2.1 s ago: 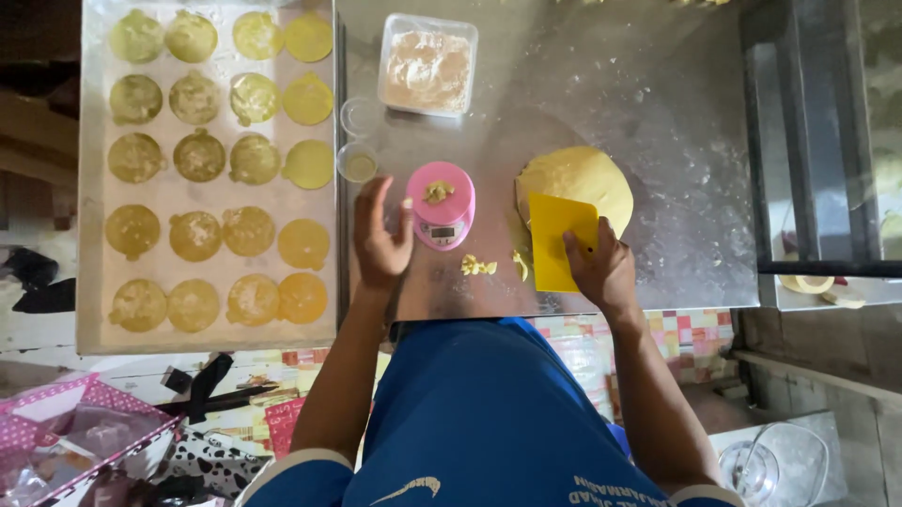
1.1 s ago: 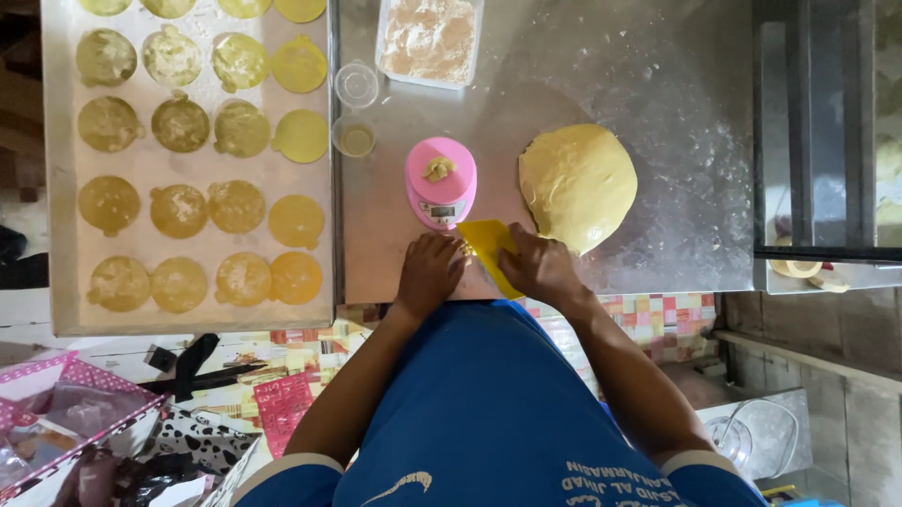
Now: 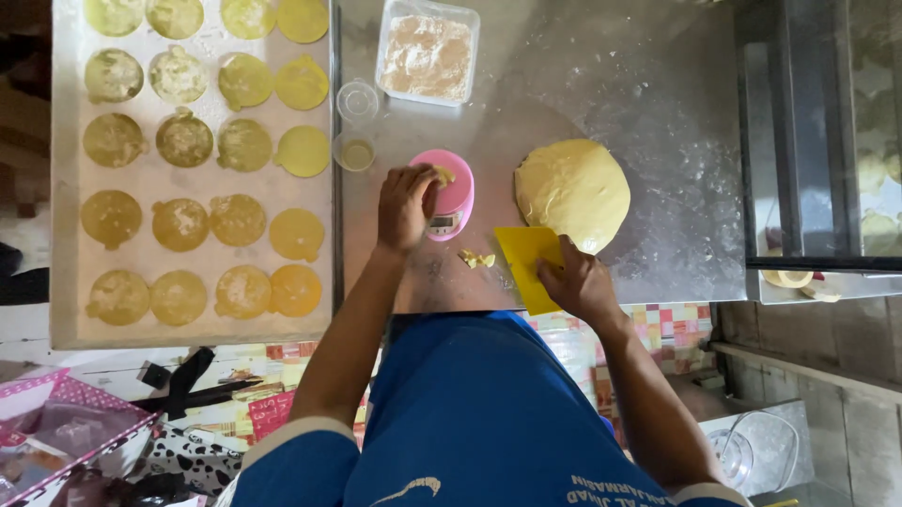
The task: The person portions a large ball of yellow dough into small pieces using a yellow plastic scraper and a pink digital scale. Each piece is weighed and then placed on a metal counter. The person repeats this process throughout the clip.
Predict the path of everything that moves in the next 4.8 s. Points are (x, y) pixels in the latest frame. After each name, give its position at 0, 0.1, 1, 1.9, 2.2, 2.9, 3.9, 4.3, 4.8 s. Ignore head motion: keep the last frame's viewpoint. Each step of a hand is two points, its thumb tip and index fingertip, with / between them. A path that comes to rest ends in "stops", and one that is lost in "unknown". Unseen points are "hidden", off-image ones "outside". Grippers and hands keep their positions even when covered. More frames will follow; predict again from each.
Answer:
yellow plastic scraper: (530, 266) (527, 266) (512, 258) (483, 268) (487, 261) (521, 261) (544, 265) (565, 265) (613, 266)
small yellow dough piece: (444, 175) (444, 175) (444, 175) (444, 175) (444, 175) (444, 175) (446, 175) (478, 36) outside
left hand: (441, 182)/(437, 174) (452, 188)/(435, 164) (448, 251)/(448, 246) (460, 263)/(458, 260) (461, 268)/(459, 251) (427, 191)/(429, 185) (444, 188)/(446, 170) (477, 43)/(480, 26) outside
right hand: (535, 267)/(551, 242) (530, 264)/(551, 240) (514, 256)/(532, 230) (488, 264)/(498, 243) (492, 256)/(505, 235) (525, 256)/(553, 233) (535, 263)/(570, 237) (577, 272)/(577, 255) (624, 262)/(642, 264)

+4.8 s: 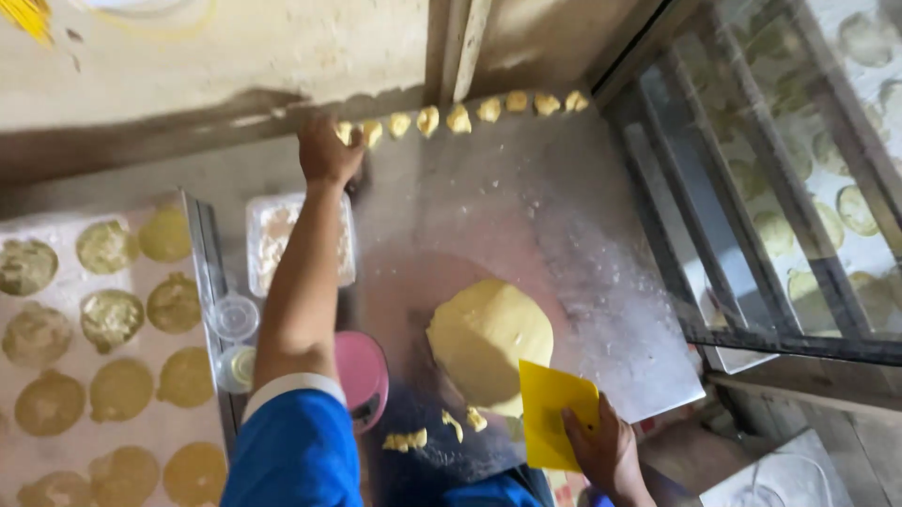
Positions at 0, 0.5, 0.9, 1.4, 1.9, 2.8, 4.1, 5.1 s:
yellow plastic scraper: (558, 415) (457, 369) (412, 353) (458, 337) (435, 389) (482, 437) (323, 410) (423, 434)
small yellow dough piece: (344, 132) (330, 166) (330, 166) (330, 166) (330, 166) (330, 166) hidden hidden
small yellow dough piece: hidden hidden hidden (433, 395) (429, 397) (339, 430) (338, 401) (338, 393)
left hand: (357, 127)/(339, 126) (425, 376)/(423, 349) (423, 389)/(420, 367) (433, 407)/(424, 387) (429, 408)/(422, 397) (365, 459)/(332, 432) (343, 404)/(331, 400) (366, 471)/(359, 458)
right hand: (567, 413)/(588, 403) (467, 367)/(470, 356) (424, 381)/(424, 348) (463, 346)/(481, 318) (440, 387)/(438, 356) (468, 439)/(502, 407) (353, 413)/(339, 394) (421, 435)/(442, 399)

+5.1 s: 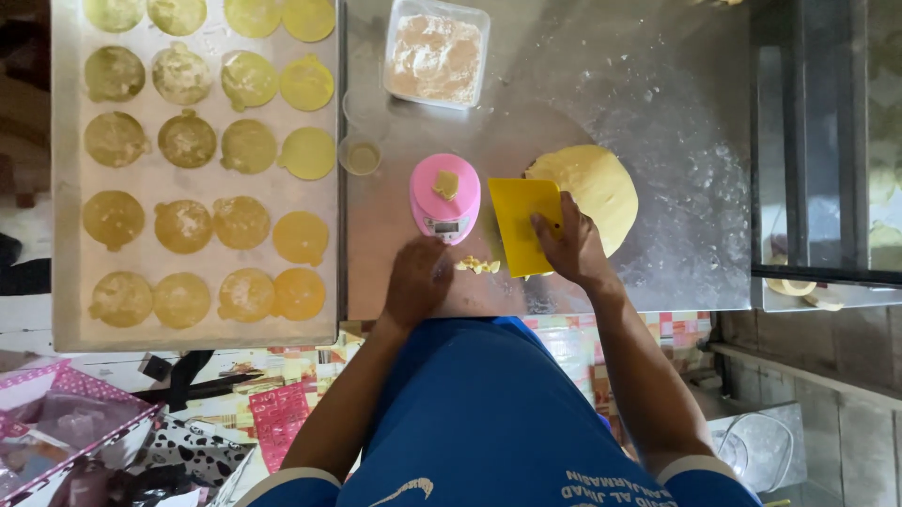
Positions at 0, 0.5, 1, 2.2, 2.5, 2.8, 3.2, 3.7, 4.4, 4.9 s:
yellow plastic scraper: (524, 225) (472, 206) (451, 194) (532, 239) (539, 239) (542, 239) (544, 248) (533, 261) (479, 274) (498, 273)
left hand: (451, 260)/(448, 246) (438, 201)/(432, 188) (440, 195)/(436, 193) (456, 207)/(454, 163) (446, 187)/(449, 177) (451, 190)/(455, 183) (441, 196)/(444, 172) (447, 271)/(447, 264) (454, 269)/(453, 263) (446, 220)/(445, 216)
right hand: (523, 225)/(551, 198) (477, 202)/(495, 168) (460, 200)/(464, 170) (533, 231)/(561, 206) (537, 233)/(567, 208) (539, 232)/(566, 210) (541, 245)/(566, 219) (529, 256)/(552, 230) (486, 273)/(493, 250) (501, 269)/(516, 242)

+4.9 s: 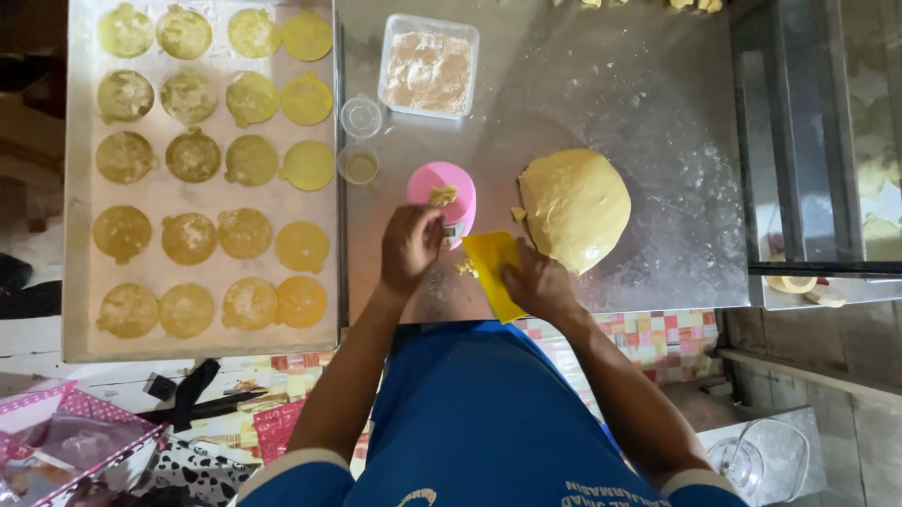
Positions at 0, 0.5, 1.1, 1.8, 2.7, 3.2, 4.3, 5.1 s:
yellow plastic scraper: (493, 272) (522, 274) (486, 283) (473, 273) (590, 239) (613, 224) (517, 147) (515, 189)
small yellow dough piece: (443, 194) (443, 194) (443, 194) (443, 194) outside (445, 1) stops
left hand: (440, 221)/(439, 216) (435, 251)/(435, 246) (455, 270)/(452, 266) (454, 268)/(453, 267) outside outside (507, 190)/(514, 176) (500, 201)/(502, 188)
right hand: (495, 268)/(510, 241) (523, 271)/(544, 246) (490, 282)/(503, 257) (481, 275)/(487, 248) (602, 234)/(617, 236) (625, 216)/(634, 217) (522, 145)/(534, 117) (517, 180)/(542, 157)

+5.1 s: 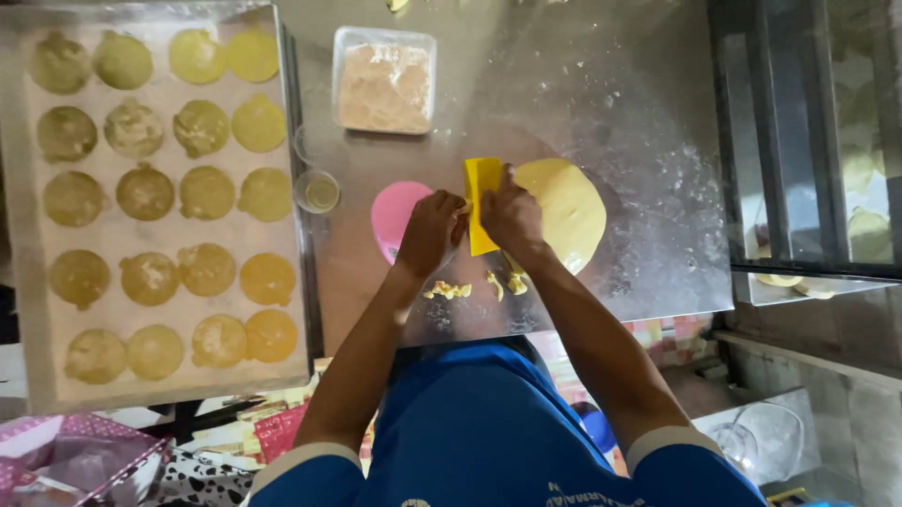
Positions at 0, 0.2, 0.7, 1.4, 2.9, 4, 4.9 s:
yellow plastic scraper: (482, 203) (526, 233) (550, 289) (529, 302) (537, 300) (486, 308) (465, 313)
small yellow dough piece: (464, 208) (422, 209) (410, 227) (410, 227) (414, 227) (407, 225) (407, 225)
left hand: (464, 220)/(464, 208) (419, 219)/(416, 198) (382, 264)/(379, 254) (398, 305)/(405, 303) (414, 227)/(415, 220) (428, 301)/(427, 289) (425, 293)/(424, 285)
right hand: (483, 194)/(508, 167) (526, 227)/(561, 206) (543, 285)/(583, 266) (523, 298)/(557, 271) (531, 295)/(568, 273) (479, 306)/(501, 272) (466, 309)/(478, 274)

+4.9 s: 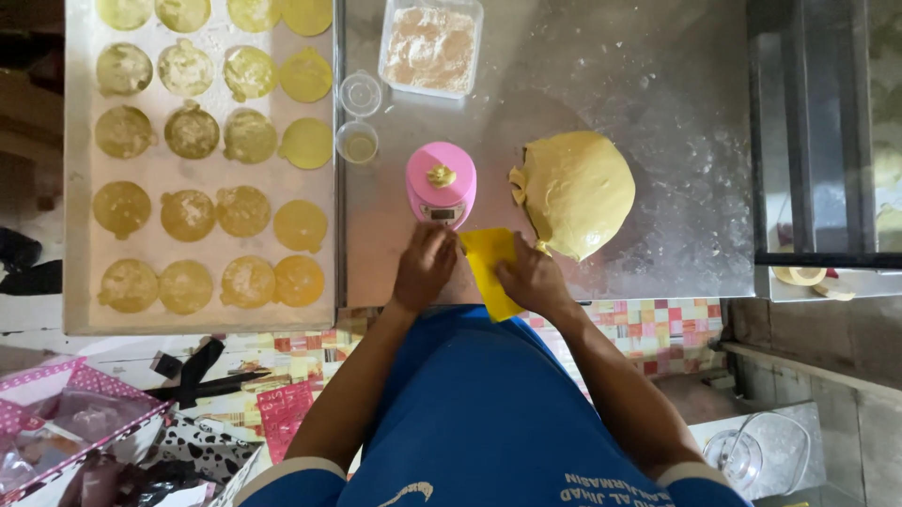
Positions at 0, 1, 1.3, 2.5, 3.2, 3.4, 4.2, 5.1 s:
yellow plastic scraper: (490, 269) (507, 267) (501, 268) (546, 259) (732, 269) (743, 276) (656, 209) (557, 177)
small yellow dough piece: (441, 176) (441, 176) (441, 176) (501, 158) (793, 35) (789, 32) outside outside
left hand: (454, 244)/(454, 236) (466, 249)/(467, 239) (469, 245)/(469, 241) (487, 163)/(500, 151) (781, 29)/(787, 33) (777, 28)/(786, 23) outside (529, 204)/(542, 168)
right hand: (492, 265)/(507, 232) (511, 265)/(535, 233) (519, 271)/(513, 260) (556, 256)/(591, 232) (750, 267)/(751, 273) (763, 275)/(764, 282) (677, 202)/(679, 208) (572, 174)/(586, 151)

